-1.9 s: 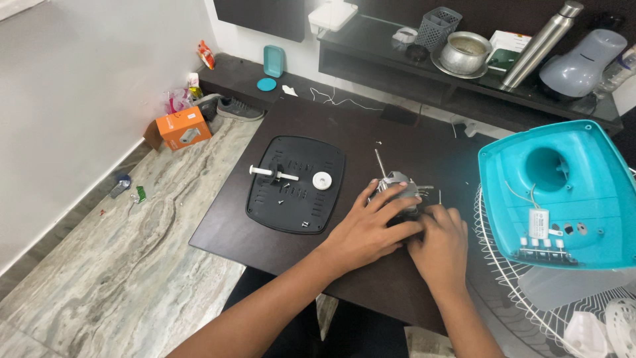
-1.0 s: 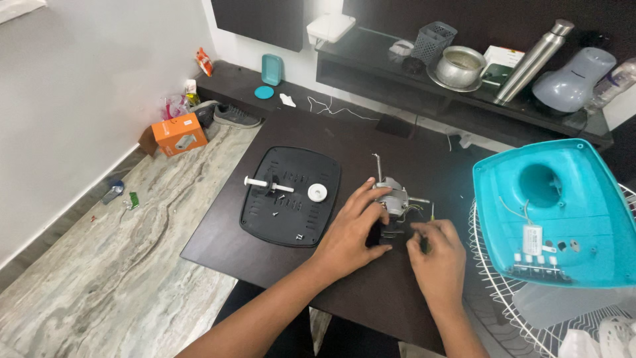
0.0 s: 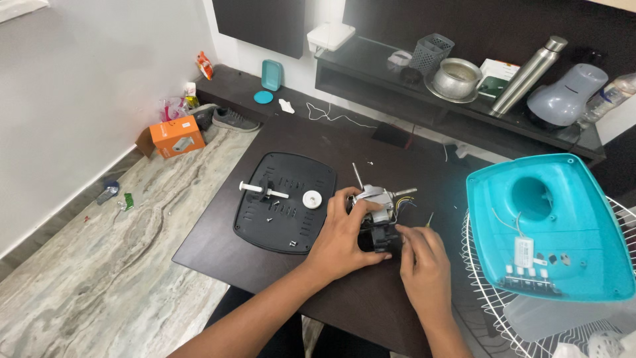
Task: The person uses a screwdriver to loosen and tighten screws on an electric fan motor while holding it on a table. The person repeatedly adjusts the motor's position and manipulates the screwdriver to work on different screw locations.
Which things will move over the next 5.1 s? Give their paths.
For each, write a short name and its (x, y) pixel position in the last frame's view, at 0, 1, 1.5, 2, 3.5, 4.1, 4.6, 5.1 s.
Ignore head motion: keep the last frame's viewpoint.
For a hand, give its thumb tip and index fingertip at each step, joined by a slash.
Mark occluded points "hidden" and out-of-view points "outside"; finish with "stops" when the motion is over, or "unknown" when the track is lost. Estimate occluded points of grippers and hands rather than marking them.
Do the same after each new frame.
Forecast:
electric fan motor: (378, 217) (385, 209) (382, 209) (391, 224) (376, 203) stops
left hand: (387, 259)/(378, 206) (392, 246)/(389, 192) (391, 241)/(376, 186) (397, 274)/(388, 203) (389, 232)/(366, 185) (389, 236)/(371, 184) stops
right hand: (405, 239)/(400, 228) (405, 236)/(407, 219) (400, 240)/(415, 210) (398, 250)/(417, 213) (378, 239)/(386, 215) stops

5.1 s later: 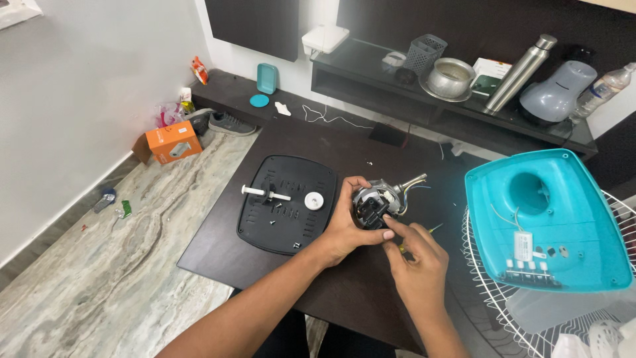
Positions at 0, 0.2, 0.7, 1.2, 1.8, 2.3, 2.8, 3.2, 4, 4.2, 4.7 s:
left hand: (389, 236)/(370, 184) (389, 233)/(370, 185) (387, 250)/(387, 180) (391, 232)/(372, 178) (390, 235)/(377, 180) (388, 236)/(375, 178) (377, 234)/(376, 175) (380, 217)/(374, 177) (386, 225)/(369, 174) stops
right hand: (383, 240)/(387, 217) (378, 240)/(390, 217) (383, 228)/(400, 203) (372, 233)/(392, 209) (370, 234)/(391, 210) (366, 234)/(388, 214) (371, 231)/(392, 212) (372, 232)/(389, 215) (410, 230)/(415, 221) (432, 241)/(418, 227) (432, 216)/(435, 204)

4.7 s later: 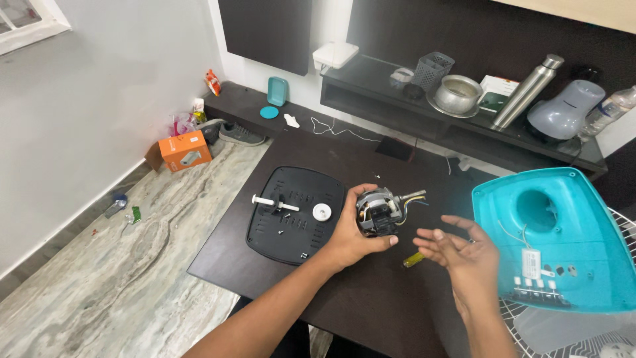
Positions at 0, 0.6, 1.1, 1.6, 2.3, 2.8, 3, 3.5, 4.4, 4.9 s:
electric fan motor: (379, 212) (379, 214) (381, 217) (382, 218) (383, 222) (385, 223) (385, 224) (386, 226) (382, 221) (389, 226)
yellow-handled screwdriver: (417, 258) (417, 258) (417, 258) (417, 258) (417, 258) (417, 258) (417, 258) (417, 258) (427, 260) (424, 286)
left hand: (394, 241)/(378, 190) (395, 245)/(378, 191) (396, 247)/(378, 192) (397, 253)/(379, 194) (399, 258)/(382, 196) (400, 260)/(385, 195) (399, 262)/(383, 197) (398, 263)/(386, 199) (399, 254)/(379, 194) (401, 261)/(387, 198)
right hand: (439, 232)/(442, 221) (432, 237)/(431, 225) (430, 236)/(426, 225) (423, 227)/(425, 223) (404, 231)/(401, 223) (402, 234)/(401, 225) (402, 235)/(401, 226) (404, 235)/(408, 235) (436, 263)/(439, 248) (424, 264)/(427, 251)

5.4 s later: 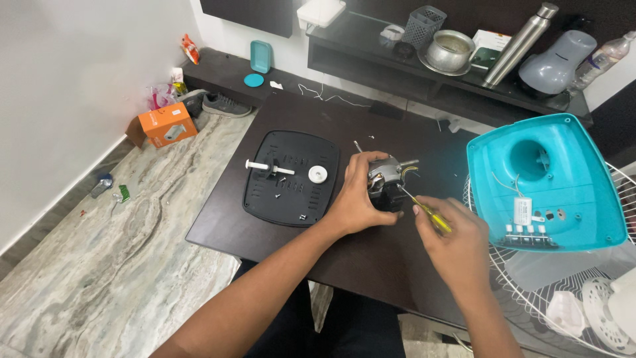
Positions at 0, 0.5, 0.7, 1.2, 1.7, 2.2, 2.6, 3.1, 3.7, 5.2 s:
yellow-handled screwdriver: (426, 210) (426, 210) (426, 211) (425, 209) (425, 211) (418, 208) (418, 207) (423, 213) (427, 220) (424, 222)
left hand: (398, 217)/(383, 155) (397, 216)/(383, 155) (398, 217)/(384, 155) (398, 217)/(384, 156) (397, 218)/(385, 157) (397, 220)/(386, 158) (396, 222)/(387, 159) (394, 222)/(386, 160) (393, 226)/(393, 163) (391, 230)/(391, 168)
right hand: (417, 209)/(420, 198) (416, 209)/(419, 198) (418, 206)/(420, 199) (421, 203)/(421, 203) (419, 208)/(427, 208) (421, 218)/(431, 208) (420, 218)/(429, 210) (420, 221)/(432, 208) (423, 227)/(432, 219) (423, 234)/(433, 227)

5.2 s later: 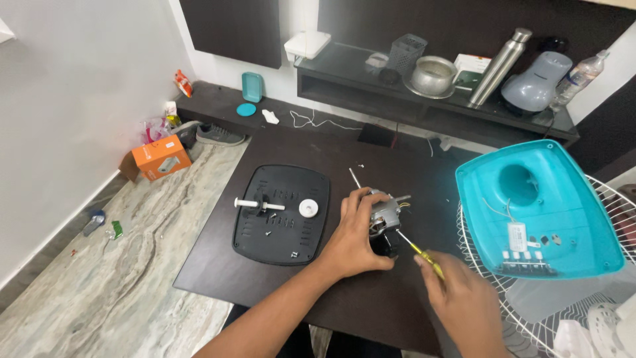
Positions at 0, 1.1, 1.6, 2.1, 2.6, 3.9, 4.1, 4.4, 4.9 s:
yellow-handled screwdriver: (421, 255) (423, 252) (411, 246) (411, 257) (424, 262) (415, 253) stops
left hand: (390, 261)/(385, 198) (391, 260)/(386, 195) (390, 260)/(385, 201) (386, 266)/(389, 213) (388, 270)/(392, 216) (393, 267)/(397, 211) stops
right hand: (422, 264)/(432, 256) (419, 259)/(429, 252) (409, 259)/(418, 251) (416, 259)/(410, 260) (426, 263)/(421, 258) (415, 270)/(419, 248) (420, 270)/(421, 253) (422, 272)/(421, 248) (419, 267)/(421, 255)

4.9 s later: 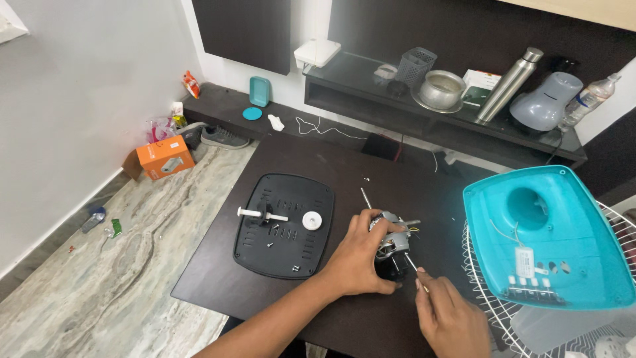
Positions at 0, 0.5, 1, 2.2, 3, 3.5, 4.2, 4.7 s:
electric fan motor: (392, 243) (391, 240) (383, 221) (389, 231) stops
yellow-handled screwdriver: (419, 273) (424, 281) (427, 250) (421, 239) (420, 240) (420, 243) (420, 239) (421, 244)
left hand: (394, 290)/(400, 229) (394, 286)/(400, 226) (389, 271)/(392, 214) (258, 253)/(264, 236) (274, 230)/(272, 226) (276, 226)/(270, 226) (280, 225)/(272, 225) (377, 241)/(377, 230)
right hand: (419, 287)/(422, 275) (418, 279)/(419, 269) (423, 263)/(428, 241) (411, 254)/(419, 226) (411, 256)/(420, 228) (407, 254)/(421, 229) (412, 252)/(419, 226) (426, 247)/(425, 231)

